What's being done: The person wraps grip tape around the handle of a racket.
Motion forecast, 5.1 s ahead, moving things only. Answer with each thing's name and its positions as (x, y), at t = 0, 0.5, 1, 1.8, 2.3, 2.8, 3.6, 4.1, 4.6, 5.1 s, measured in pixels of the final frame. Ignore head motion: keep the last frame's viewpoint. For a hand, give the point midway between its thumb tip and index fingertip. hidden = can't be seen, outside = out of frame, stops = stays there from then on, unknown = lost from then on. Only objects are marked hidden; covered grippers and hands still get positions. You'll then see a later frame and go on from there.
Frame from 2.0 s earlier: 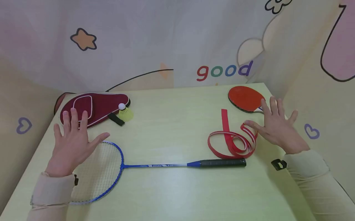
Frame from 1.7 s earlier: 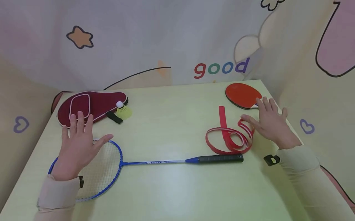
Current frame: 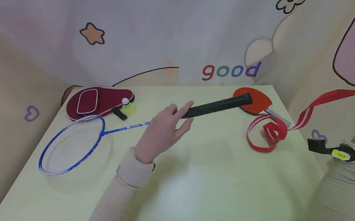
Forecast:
blue badminton racket: (135, 126) (119, 105) (130, 111) (132, 113) (130, 115) (130, 121) (130, 121) (121, 123) (123, 122) (127, 122)
red grip tape: hidden (236, 132) (204, 131) (201, 132) (201, 135) (201, 134) (201, 136) (204, 137) (201, 137) (200, 137)
left hand: (193, 114) (188, 93) (184, 90) (191, 99) (190, 100) (195, 109) (193, 111) (188, 105) stops

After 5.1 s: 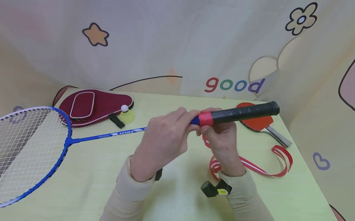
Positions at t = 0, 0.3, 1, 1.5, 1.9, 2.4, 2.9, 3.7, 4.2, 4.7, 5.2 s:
blue badminton racket: (126, 133) (128, 129) (119, 126) (118, 128) (124, 131) (124, 132) (135, 121) (132, 100) (129, 106) (123, 110) (124, 109)
red grip tape: (214, 160) (213, 159) (206, 145) (203, 144) (203, 143) (203, 143) (210, 140) stops
left hand: (199, 120) (198, 121) (194, 115) (191, 114) (194, 118) (195, 122) (202, 125) (198, 106) (196, 111) (195, 110) (193, 104)
right hand: (203, 117) (204, 117) (201, 117) (200, 120) (201, 113) (200, 117) (215, 115) (213, 113) (212, 115) (212, 111) (211, 116)

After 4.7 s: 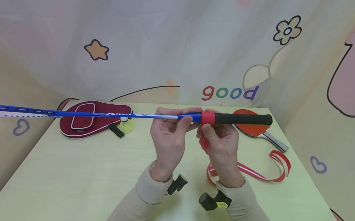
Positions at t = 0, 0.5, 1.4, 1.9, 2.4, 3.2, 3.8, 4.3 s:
blue badminton racket: (122, 115) (123, 115) (116, 117) (119, 113) (112, 116) (116, 115) (110, 114) (113, 114)
red grip tape: (204, 143) (206, 144) (202, 125) (205, 122) stops
left hand: (189, 114) (187, 108) (182, 110) (186, 114) (183, 109) (187, 114) (181, 112) (184, 114)
right hand: (207, 116) (205, 120) (204, 117) (205, 116) (202, 120) (205, 119) (199, 121) (202, 119)

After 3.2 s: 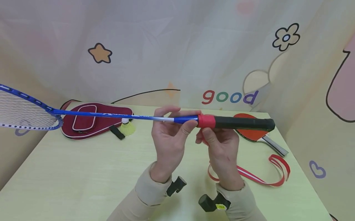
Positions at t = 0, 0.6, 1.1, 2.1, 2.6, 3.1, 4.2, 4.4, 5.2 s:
blue badminton racket: (119, 115) (113, 115) (116, 115) (118, 110) (118, 112) (119, 113) (114, 115) (109, 118) (116, 115)
left hand: (188, 116) (182, 113) (185, 115) (185, 114) (188, 115) (188, 113) (183, 112) (181, 110) (185, 114)

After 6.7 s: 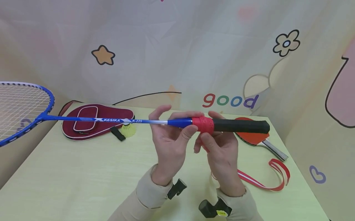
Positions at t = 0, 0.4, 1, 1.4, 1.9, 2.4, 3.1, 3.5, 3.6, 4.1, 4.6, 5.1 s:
blue badminton racket: (112, 120) (117, 116) (115, 113) (116, 113) (117, 112) (111, 114) (114, 112) (119, 112) (116, 113) (114, 113) (115, 114) (109, 116)
right hand: (206, 121) (208, 125) (202, 126) (203, 126) (206, 128) (201, 128) (204, 125) (207, 126) (206, 126) (203, 127) (204, 126) (200, 128)

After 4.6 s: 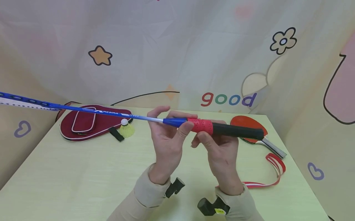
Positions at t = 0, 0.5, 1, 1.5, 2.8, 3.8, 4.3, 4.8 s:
blue badminton racket: (112, 114) (106, 116) (112, 111) (106, 113) (104, 116) (112, 112) (118, 109) (110, 111)

